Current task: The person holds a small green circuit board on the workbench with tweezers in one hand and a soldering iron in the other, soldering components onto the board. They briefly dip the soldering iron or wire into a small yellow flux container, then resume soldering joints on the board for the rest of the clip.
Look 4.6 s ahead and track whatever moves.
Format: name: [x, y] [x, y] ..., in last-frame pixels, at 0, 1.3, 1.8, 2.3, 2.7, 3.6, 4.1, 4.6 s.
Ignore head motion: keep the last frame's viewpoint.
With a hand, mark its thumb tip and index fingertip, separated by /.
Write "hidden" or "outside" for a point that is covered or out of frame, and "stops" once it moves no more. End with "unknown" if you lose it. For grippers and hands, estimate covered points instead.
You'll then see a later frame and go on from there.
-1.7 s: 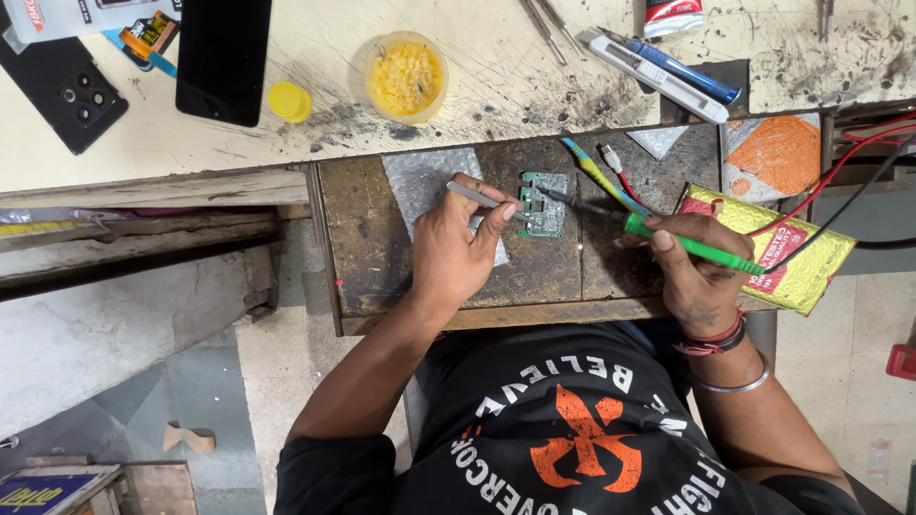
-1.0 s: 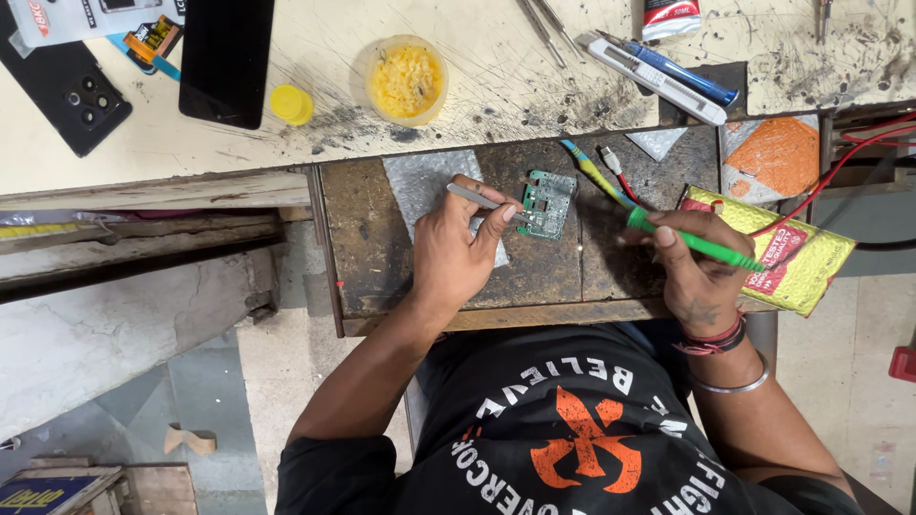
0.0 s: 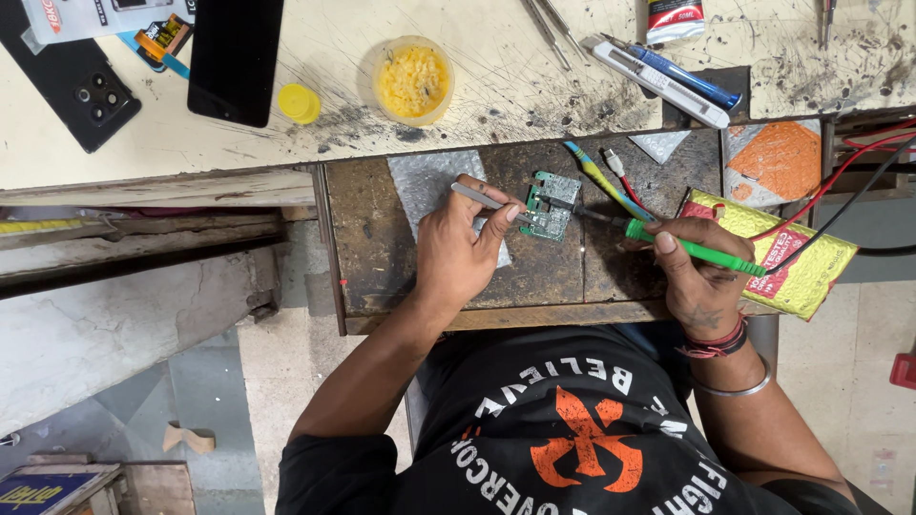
metal tweezers: [490, 202] [498, 191] [504, 175] [500, 178] [491, 206] [480, 209] [495, 215] [466, 202]
green soldering iron: [657, 237] [653, 213] [668, 199] [680, 187] [694, 239] [693, 248] [674, 237] [688, 252]
left hand: [518, 206]/[497, 200] [520, 196]/[501, 189] [528, 181]/[508, 176] [521, 178]/[502, 174] [507, 203]/[494, 200] [503, 204]/[489, 203] [520, 219]/[505, 214] [489, 197]/[474, 196]
right hand: [662, 233]/[657, 232] [657, 213]/[643, 207] unknown

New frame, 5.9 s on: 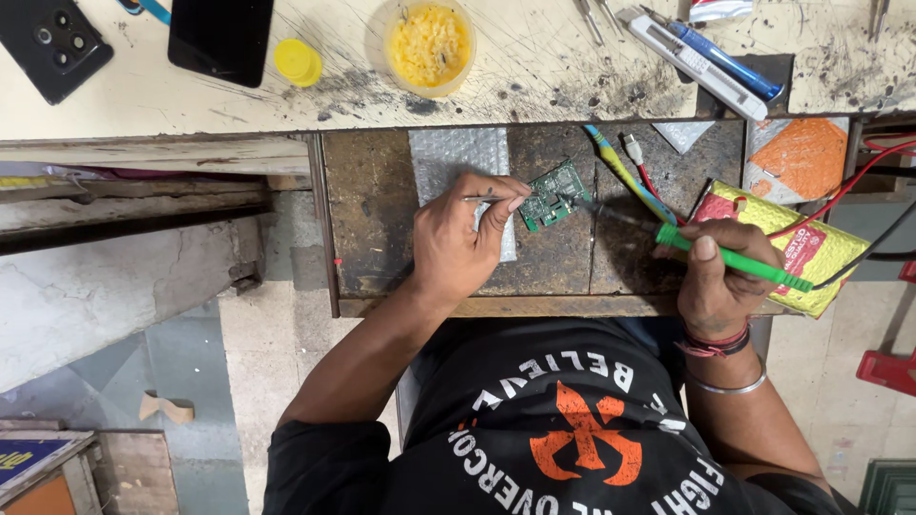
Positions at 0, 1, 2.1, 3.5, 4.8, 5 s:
green soldering iron: [686, 243] [684, 239] [674, 236] stops
right hand: [704, 237]/[696, 236] [701, 238]/[694, 233] [690, 232]/[681, 229] [686, 228]/[674, 230] stops

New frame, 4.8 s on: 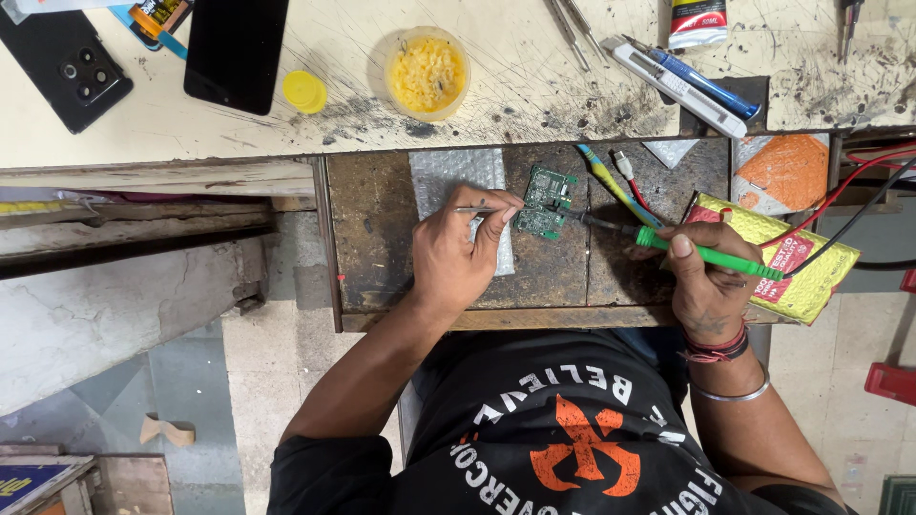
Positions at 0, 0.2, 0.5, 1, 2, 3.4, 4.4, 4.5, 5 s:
metal tweezers: [488, 209] [487, 209] [484, 210] [483, 207] [477, 195] [473, 189] [485, 211] [484, 214] [491, 225]
green soldering iron: [664, 243] [664, 244] [658, 246] [650, 237] [646, 233] [654, 199] [676, 245] stops
left hand: [512, 205]/[496, 202] [511, 204]/[496, 201] [508, 206]/[494, 203] [507, 205]/[494, 202] [493, 194]/[487, 192] [495, 190]/[487, 188] [512, 212]/[499, 206] [511, 212]/[500, 208] [515, 221]/[506, 220]
right hand: [677, 238]/[668, 242] [676, 237]/[668, 241] [668, 239]/[657, 240] [654, 234]/[645, 232] [636, 228]/[640, 227] [645, 195]/[651, 200] [666, 228]/[679, 240] stops

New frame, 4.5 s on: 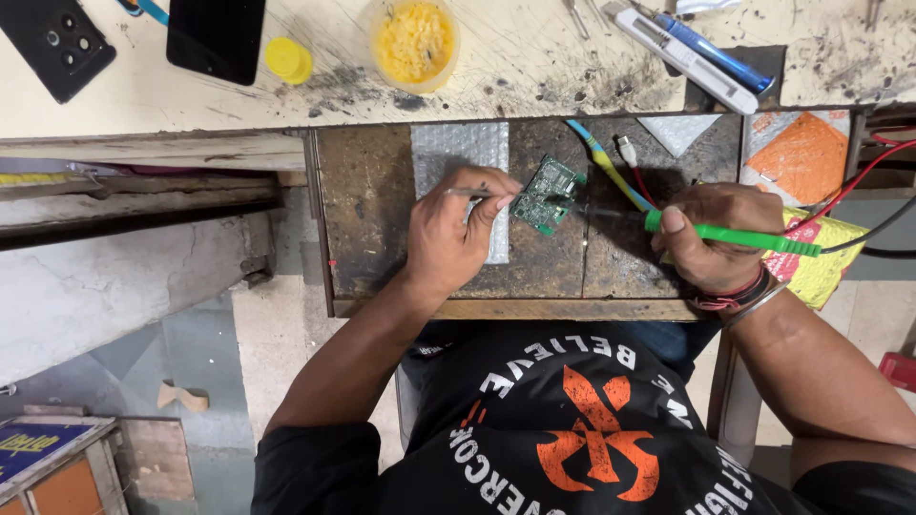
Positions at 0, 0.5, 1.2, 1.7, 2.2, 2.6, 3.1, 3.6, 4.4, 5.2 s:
metal tweezers: [479, 193] [487, 204] stops

